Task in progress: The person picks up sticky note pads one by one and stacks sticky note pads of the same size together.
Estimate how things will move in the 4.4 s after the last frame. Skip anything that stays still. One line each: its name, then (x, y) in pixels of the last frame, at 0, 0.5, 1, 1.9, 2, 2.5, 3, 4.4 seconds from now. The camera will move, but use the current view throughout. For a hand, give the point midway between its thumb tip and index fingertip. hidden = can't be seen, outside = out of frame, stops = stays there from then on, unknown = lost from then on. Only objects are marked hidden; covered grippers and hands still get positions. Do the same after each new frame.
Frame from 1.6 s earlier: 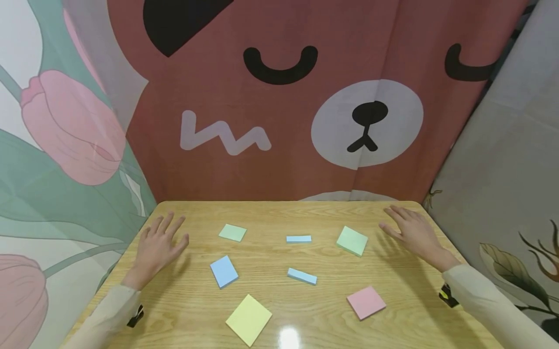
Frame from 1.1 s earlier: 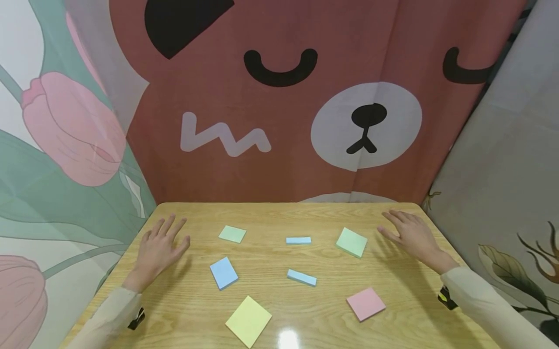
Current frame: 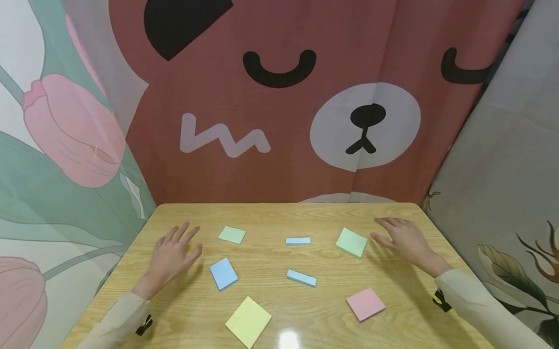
left hand: (201, 238) (203, 239) (206, 241) (215, 247) (215, 248) (220, 252) (221, 255) (234, 270)
right hand: (377, 228) (376, 228) (377, 230) (373, 233) (372, 233) (371, 235) (367, 236) (360, 240)

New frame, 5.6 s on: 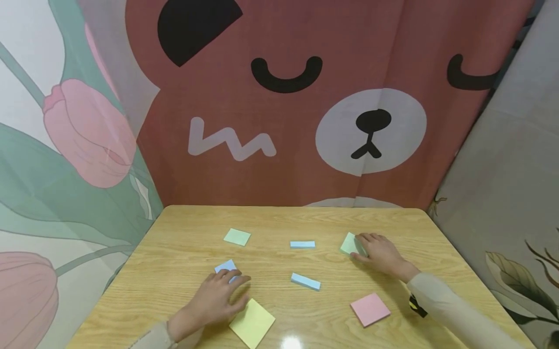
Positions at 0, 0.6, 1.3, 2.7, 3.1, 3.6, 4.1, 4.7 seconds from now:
left hand: (250, 289) (256, 296) (261, 302) (265, 321) (268, 323) stops

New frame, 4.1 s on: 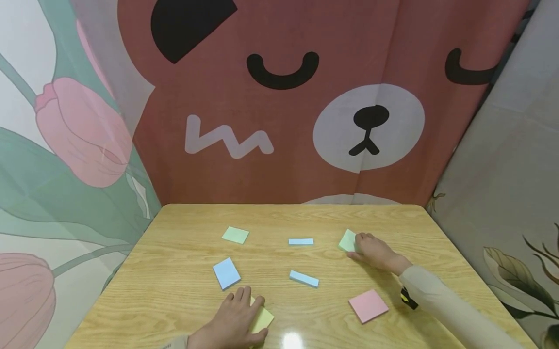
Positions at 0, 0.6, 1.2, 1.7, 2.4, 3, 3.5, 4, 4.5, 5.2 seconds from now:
yellow square sticky note pad: (259, 322) (260, 321) (260, 321) (260, 321) (261, 320) (261, 319) (261, 315) (261, 314) (260, 308) (260, 307)

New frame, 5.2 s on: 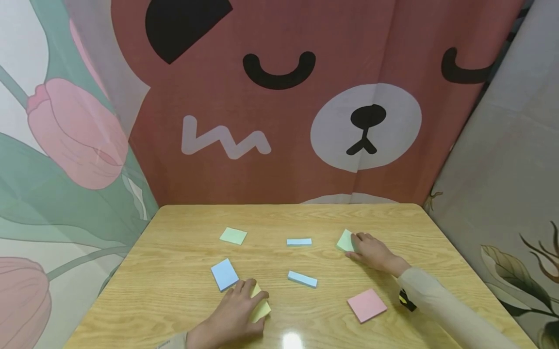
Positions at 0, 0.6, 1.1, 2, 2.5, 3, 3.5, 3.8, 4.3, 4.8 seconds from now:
yellow square sticky note pad: (259, 308) (261, 305) (265, 302) (274, 301) (278, 294) (278, 292) (277, 288) stops
left hand: (267, 309) (270, 306) (273, 302) (282, 299) (285, 292) (285, 287) (285, 284) (278, 284) (269, 285) (267, 285)

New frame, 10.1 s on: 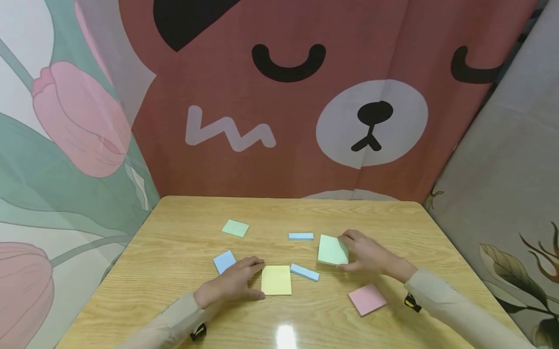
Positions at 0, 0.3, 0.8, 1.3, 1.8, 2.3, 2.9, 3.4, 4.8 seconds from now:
thick green square sticky note pad: (333, 250) (326, 255) (319, 260) (314, 264) (308, 266) (305, 267) (295, 270) (286, 272) (278, 275)
right hand: (340, 253) (333, 258) (326, 262) (319, 267) (315, 268) (311, 268) (301, 272) (293, 273) (284, 277)

